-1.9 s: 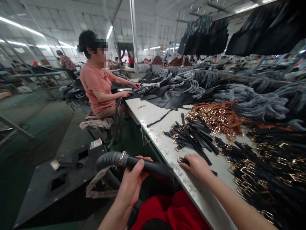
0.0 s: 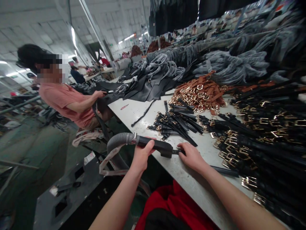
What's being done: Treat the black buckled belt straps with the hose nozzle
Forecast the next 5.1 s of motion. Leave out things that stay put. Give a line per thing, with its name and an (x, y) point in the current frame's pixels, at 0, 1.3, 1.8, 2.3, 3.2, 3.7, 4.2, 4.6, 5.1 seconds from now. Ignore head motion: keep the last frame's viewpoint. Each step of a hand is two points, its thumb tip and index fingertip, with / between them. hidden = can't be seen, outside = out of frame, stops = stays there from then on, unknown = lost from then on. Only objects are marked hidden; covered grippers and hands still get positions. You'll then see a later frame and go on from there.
black nozzle on gray ribbed hose: (154, 145) (147, 158) (167, 155) (154, 154) (148, 158) (149, 157) (159, 153) (142, 158) (146, 169)
black strap with gold buckle: (183, 152) (184, 158) (187, 154) (184, 156) (183, 157) (185, 158) (188, 159) (184, 157) (187, 165)
left hand: (156, 140)/(154, 139) (143, 152)/(143, 151) (162, 152)/(160, 150) (154, 148)/(152, 148) (142, 153)/(143, 152) (143, 153)/(143, 152) (159, 148)/(157, 147) (138, 154)/(136, 152) (140, 164)/(139, 161)
right hand: (181, 152)/(178, 147) (183, 158)/(180, 156) (184, 157)/(180, 152) (184, 157)/(180, 152) (178, 162)/(178, 161) (184, 159)/(181, 156) (185, 159)/(183, 157) (183, 158)/(181, 155) (184, 168)/(183, 166)

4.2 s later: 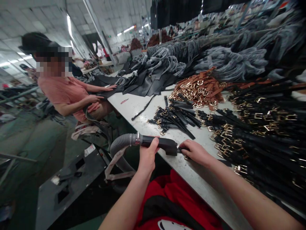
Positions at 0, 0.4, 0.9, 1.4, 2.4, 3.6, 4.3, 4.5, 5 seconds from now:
black nozzle on gray ribbed hose: (159, 143) (143, 148) (146, 157) (149, 158) (147, 160) (149, 159) (151, 159) (151, 160) (148, 161)
black strap with gold buckle: (185, 151) (181, 149) (185, 156) (185, 158) stops
left hand: (159, 138)/(157, 138) (139, 143)/(137, 142) (142, 152)/(140, 150) (144, 153)/(142, 151) (141, 155)/(140, 152) (144, 154)/(141, 152) (146, 155)/(143, 153) (145, 155)/(143, 152) (142, 156)/(141, 154)
right hand: (183, 150)/(180, 149) (181, 150)/(179, 147) (181, 158)/(181, 157) (182, 158)/(180, 159) (183, 159)/(179, 158) (183, 157)/(180, 159) (184, 159)/(181, 158) (182, 160)/(180, 161) (181, 160)/(180, 163)

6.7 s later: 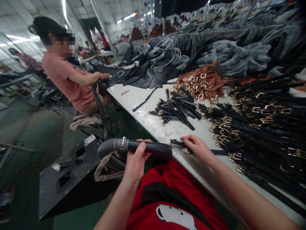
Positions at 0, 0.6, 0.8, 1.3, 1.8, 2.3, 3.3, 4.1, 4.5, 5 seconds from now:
black nozzle on gray ribbed hose: (150, 148) (172, 139) (171, 137) (167, 135) (143, 143) (143, 144) (144, 147) (145, 148) stops
black strap with gold buckle: (184, 144) (190, 146) (189, 145) (189, 144) (183, 142) (184, 142) (185, 143) stops
left hand: (144, 143)/(142, 141) (170, 135)/(166, 134) (172, 133)/(168, 131) (162, 129)/(159, 129) (138, 138)/(136, 137) (138, 140)/(136, 139) (138, 143)/(137, 141) stops

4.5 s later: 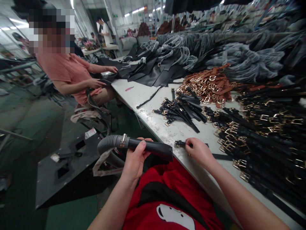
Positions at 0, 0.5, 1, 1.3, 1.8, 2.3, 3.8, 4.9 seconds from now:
black strap with gold buckle: (190, 144) (191, 145) (190, 145) (191, 145) (189, 145) (189, 145) (206, 147) hidden
black strap with gold buckle: (214, 156) (214, 156) (214, 156) (214, 156) (214, 156) (214, 156) (203, 155) hidden
right hand: (188, 146)/(187, 147) (190, 143)/(188, 145) (188, 147)/(186, 147) (188, 145)/(187, 145) (178, 146)/(177, 144) (175, 147)/(179, 139) (217, 150)/(210, 148) outside

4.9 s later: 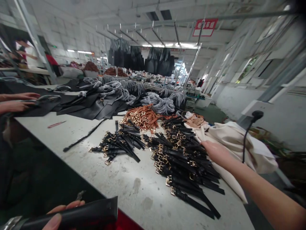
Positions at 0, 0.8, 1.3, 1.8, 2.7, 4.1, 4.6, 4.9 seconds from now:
black nozzle on gray ribbed hose: hidden hidden (63, 215) (48, 215) outside (95, 192) (99, 191) (83, 203)
black strap with gold buckle: hidden hidden hidden (122, 155) (131, 179) (138, 186) stops
right hand: (208, 148)/(200, 146) (208, 161)/(205, 154) (146, 155)/(143, 152) (124, 157)/(121, 158) (130, 182)/(127, 180) (136, 183)/(133, 184) stops

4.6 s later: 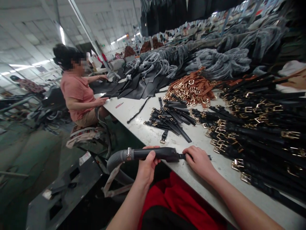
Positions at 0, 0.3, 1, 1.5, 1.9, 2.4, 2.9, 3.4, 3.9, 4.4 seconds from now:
black nozzle on gray ribbed hose: (155, 154) (146, 159) (158, 153) (142, 164) (166, 163) (160, 160) (144, 159) (135, 161) (129, 167) (137, 166)
black strap with gold buckle: (189, 157) (187, 156) (188, 156) (188, 163) (197, 166) (192, 168) (191, 165) (195, 164) stops
black strap with gold buckle: (165, 134) (165, 134) (165, 134) (165, 134) (165, 134) (165, 134) (165, 134) (165, 134) (177, 146) (189, 148)
left hand: (152, 152)/(151, 149) (146, 157)/(144, 153) (164, 150)/(162, 147) (138, 160)/(137, 156) (164, 160)/(161, 157) (164, 158)/(162, 155) (142, 154)/(142, 151) (132, 157)/(133, 155) (125, 164)/(127, 161) (134, 162)/(135, 158)
right hand: (187, 156)/(183, 156) (186, 155)/(183, 156) (187, 155)/(183, 154) (184, 163)/(185, 162) (191, 166)/(188, 165) (192, 166)/(189, 165) (191, 167)/(188, 164) (175, 141)/(168, 137) (175, 149)/(173, 145) (185, 150)/(183, 146)

